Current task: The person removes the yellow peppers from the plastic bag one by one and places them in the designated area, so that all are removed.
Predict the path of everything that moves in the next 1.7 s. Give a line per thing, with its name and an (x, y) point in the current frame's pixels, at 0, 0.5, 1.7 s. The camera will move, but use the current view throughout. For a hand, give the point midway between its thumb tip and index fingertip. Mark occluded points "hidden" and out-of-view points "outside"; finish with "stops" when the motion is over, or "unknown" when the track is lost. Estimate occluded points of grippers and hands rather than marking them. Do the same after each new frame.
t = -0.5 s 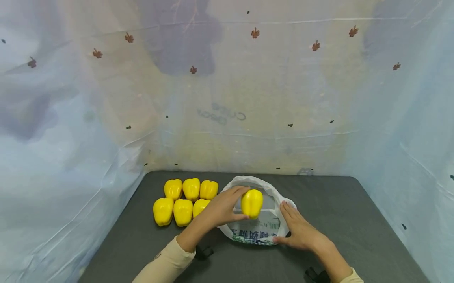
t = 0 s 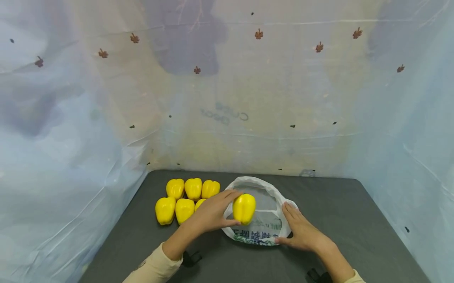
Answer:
yellow bell pepper: (244, 209) (232, 213) (203, 238)
left hand: (239, 209) (227, 213) (198, 239)

